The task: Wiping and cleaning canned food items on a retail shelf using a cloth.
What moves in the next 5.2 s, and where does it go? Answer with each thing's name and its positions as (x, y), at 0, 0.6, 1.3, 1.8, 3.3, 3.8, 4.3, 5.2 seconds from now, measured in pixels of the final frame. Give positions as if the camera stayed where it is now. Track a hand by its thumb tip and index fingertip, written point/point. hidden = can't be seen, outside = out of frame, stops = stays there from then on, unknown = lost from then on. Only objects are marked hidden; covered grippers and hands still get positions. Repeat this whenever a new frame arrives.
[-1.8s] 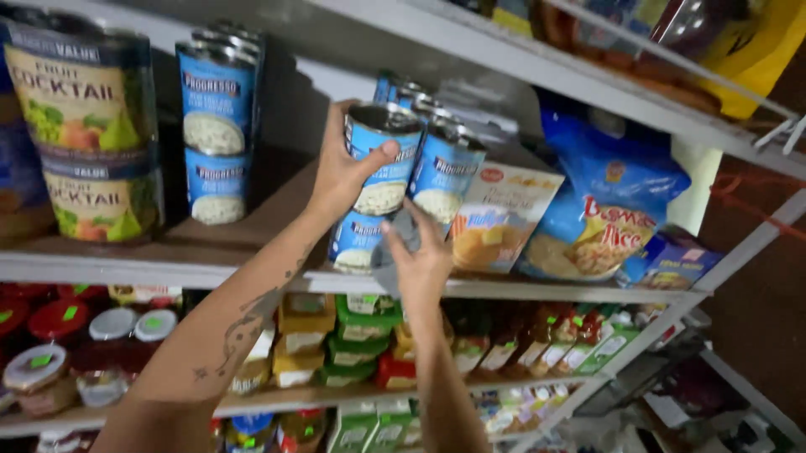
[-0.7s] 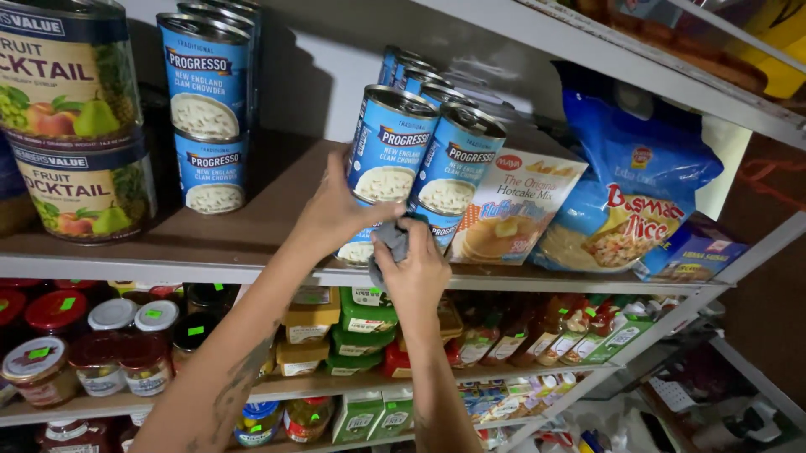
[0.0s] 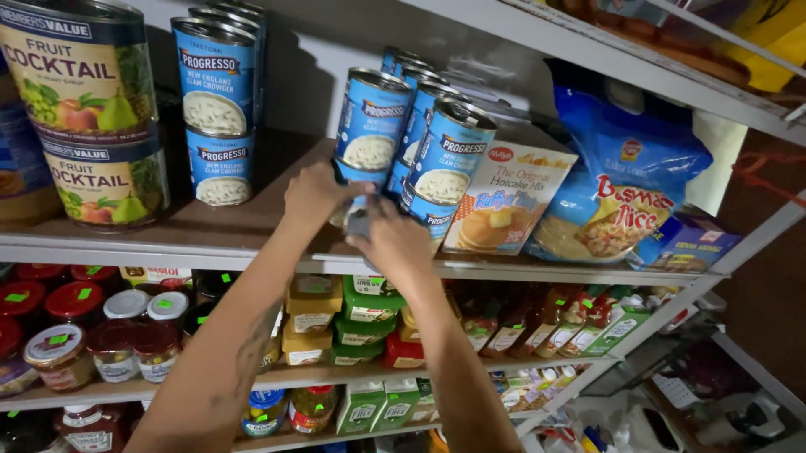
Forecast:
gray cleaning cloth: (359, 223) (344, 196) hidden hidden (271, 165) (360, 335) (353, 363) (335, 348)
blue Progresso soup can: (373, 123) (348, 79) (358, 77) (369, 75) (344, 78) (344, 78) hidden hidden
blue Progresso soup can: (356, 195) (342, 139) (356, 130) (363, 124) (332, 128) (332, 128) hidden hidden
blue Progresso soup can: (217, 79) (217, 79) (217, 79) (217, 79) (188, 79) (323, 229) (309, 388) (326, 384)
left hand: (374, 190)/(330, 174) (341, 134)/(316, 132) (344, 105)/(338, 119) (350, 98)/(355, 119) (237, 98)/(160, 92) (354, 313)/(256, 169) (320, 427)/(288, 357) (331, 411)/(311, 351)
right hand: (354, 236)/(374, 195) (331, 184)/(344, 168) (327, 145)/(333, 146) (338, 144)/(347, 146) (250, 96)/(240, 92) (408, 259)/(412, 214) (347, 360)/(362, 336) (338, 368)/(347, 356)

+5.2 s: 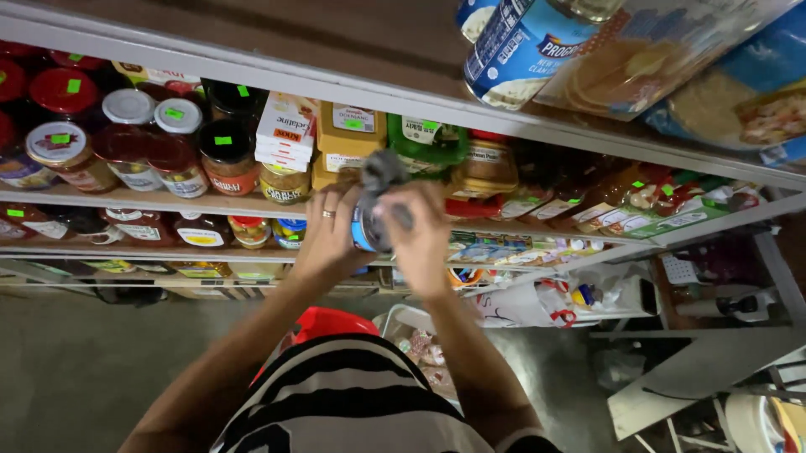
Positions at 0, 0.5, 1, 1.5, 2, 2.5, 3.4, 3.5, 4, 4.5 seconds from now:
gray cleaning cloth: (383, 189) (381, 209) (382, 186) (373, 217) (400, 179) (384, 188) (354, 185) (372, 169) (381, 247) (359, 176)
blue Progresso soup can: (370, 224) (361, 219) (362, 217) (360, 228) (355, 205) (337, 211) (319, 194) (339, 213) (340, 211) (318, 186)
left hand: (370, 248)/(356, 187) (371, 249)/(350, 185) (374, 246)/(346, 182) (372, 253)/(347, 192) (370, 238)/(342, 179) (310, 187)/(323, 177) (333, 193)/(324, 179) (327, 196)/(326, 179) (317, 186)/(329, 166) (326, 198)/(308, 177)
right hand: (384, 210)/(395, 199) (386, 228)/(394, 222) (390, 208)/(395, 207) (369, 203)/(356, 184) (408, 194)/(395, 202) (379, 199)/(387, 167) (356, 201)/(388, 156) (369, 187)/(379, 155) (390, 195)/(364, 182) (358, 202)/(387, 156)

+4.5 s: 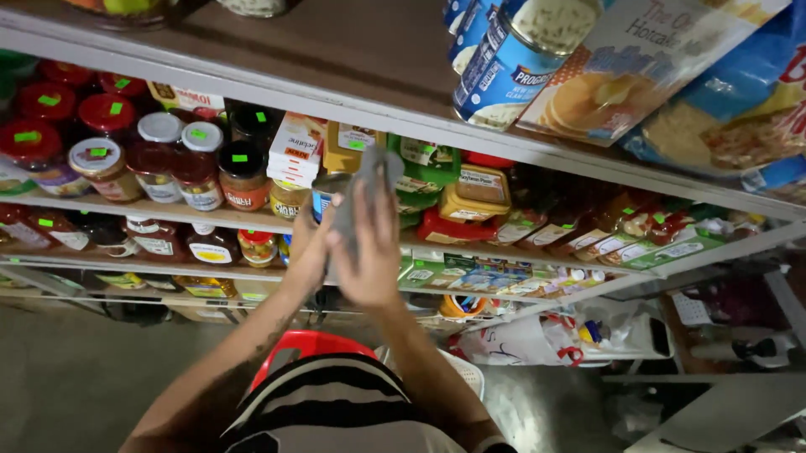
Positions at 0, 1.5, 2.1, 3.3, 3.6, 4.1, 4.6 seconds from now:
gray cleaning cloth: (365, 195) (385, 220) (390, 207) (379, 220) (395, 260) (377, 223) (372, 215)
blue Progresso soup can: (327, 208) (349, 226) (352, 227) (347, 222) (352, 224) (350, 235) (340, 212)
left hand: (334, 216)/(318, 198) (318, 202)/(330, 186) (347, 207)/(335, 177) (340, 194)/(334, 179) (333, 202)/(332, 176) (351, 220)/(344, 190) (347, 212)/(335, 183)
right hand: (363, 218)/(391, 178) (381, 218)/(382, 186) (396, 207)/(392, 181) (372, 223)/(383, 193) (403, 217)/(388, 198) (395, 213)/(389, 180) (382, 225)/(391, 190)

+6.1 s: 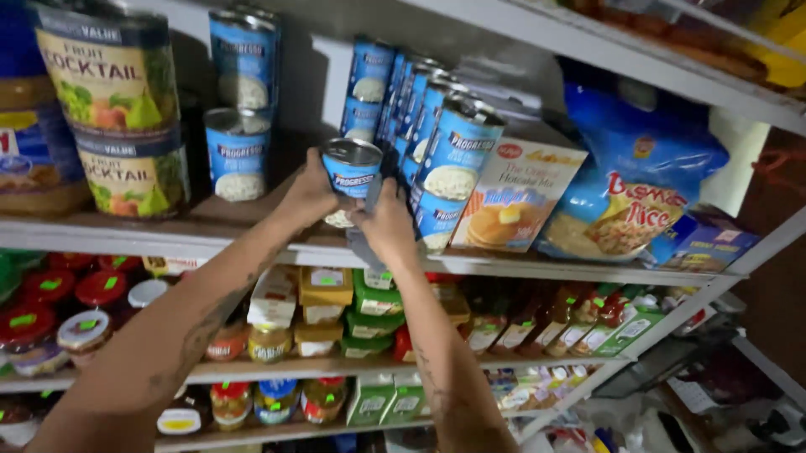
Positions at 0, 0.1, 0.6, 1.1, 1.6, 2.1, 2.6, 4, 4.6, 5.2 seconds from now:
gray cleaning cloth: (365, 233) (365, 234) (369, 217) (355, 216) (355, 210) (355, 211) (353, 221) (338, 228) (324, 339) (332, 347)
blue Progresso soup can: (350, 180) (354, 181) (368, 147) (360, 158) (369, 143) (365, 143) (362, 152) hidden hidden hidden
blue Progresso soup can: (238, 155) (238, 155) (238, 155) (238, 155) (238, 155) (238, 155) (238, 155) (238, 175) (301, 352) (297, 342)
left hand: (358, 202)/(325, 154) (360, 204)/(325, 153) (352, 160)/(349, 155) (342, 138)/(339, 151) (335, 125)/(338, 151) (333, 125)/(350, 154) (335, 137)/(349, 160) (322, 214)/(239, 138) (336, 388)/(301, 329) (332, 376)/(301, 320)
right hand: (351, 211)/(382, 187) (355, 209)/(384, 188) (360, 201)/(373, 185) (352, 188)/(360, 180) (354, 177)/(388, 154) (350, 180)/(362, 171) (348, 189)/(359, 183) (319, 203)/(341, 157) (323, 334)/(324, 315) (345, 355)/(346, 348)

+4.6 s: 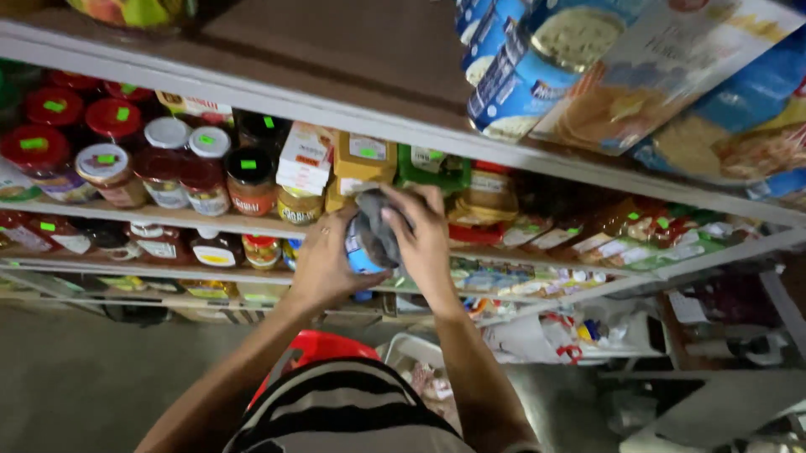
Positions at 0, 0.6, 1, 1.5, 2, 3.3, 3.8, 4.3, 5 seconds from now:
gray cleaning cloth: (378, 224) (385, 233) (402, 198) (403, 251) (382, 200) (407, 264) (409, 191) (407, 274) (390, 273)
blue Progresso soup can: (363, 245) (358, 233) (365, 234) (369, 239) (349, 232) (378, 234) (372, 231) (383, 231) (374, 213)
left hand: (382, 272)/(349, 205) (379, 259)/(349, 195) (361, 216)/(339, 189) (355, 226)/(345, 189) (366, 225)/(344, 195) (363, 215)/(359, 181) (366, 210)/(360, 188) (352, 205)/(356, 178) (347, 221)/(348, 185)
right hand: (378, 218)/(380, 196) (398, 243)/(401, 237) (395, 215)/(400, 194) (413, 214)/(384, 206) (385, 226)/(386, 199) (424, 217)/(402, 198) (411, 213)/(417, 179) (425, 217)/(392, 207) (409, 232)/(390, 206)

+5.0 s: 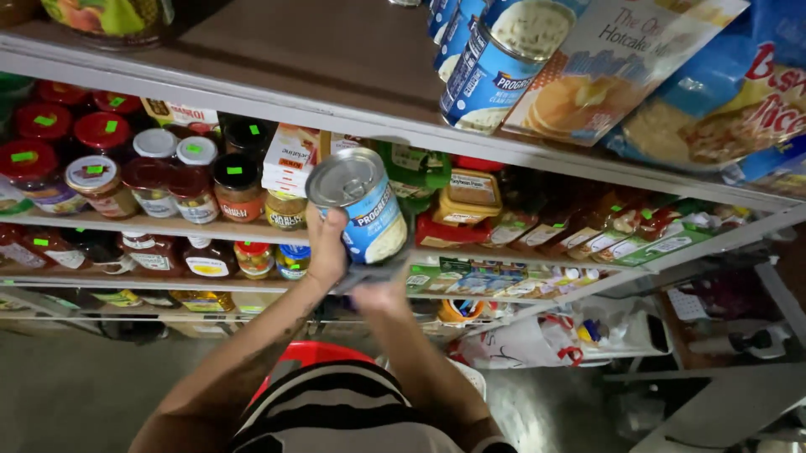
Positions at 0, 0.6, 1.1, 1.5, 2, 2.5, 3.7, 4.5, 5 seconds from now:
gray cleaning cloth: (378, 268) (389, 162) (400, 65) (415, 34) (415, 43) (416, 36) outside (370, 202) (365, 218)
blue Progresso soup can: (359, 208) (466, 91) outside outside outside outside outside hidden hidden
blue Progresso soup can: hidden outside outside outside outside outside outside (359, 237) (343, 228)
left hand: (333, 216)/(335, 183) (467, 172)/(410, 23) outside outside outside outside outside (373, 269)/(342, 200) (368, 253)/(329, 191)
right hand: (396, 227)/(376, 203) (411, 164)/(487, 102) outside outside outside outside outside (367, 216)/(380, 199) (377, 226)/(381, 212)

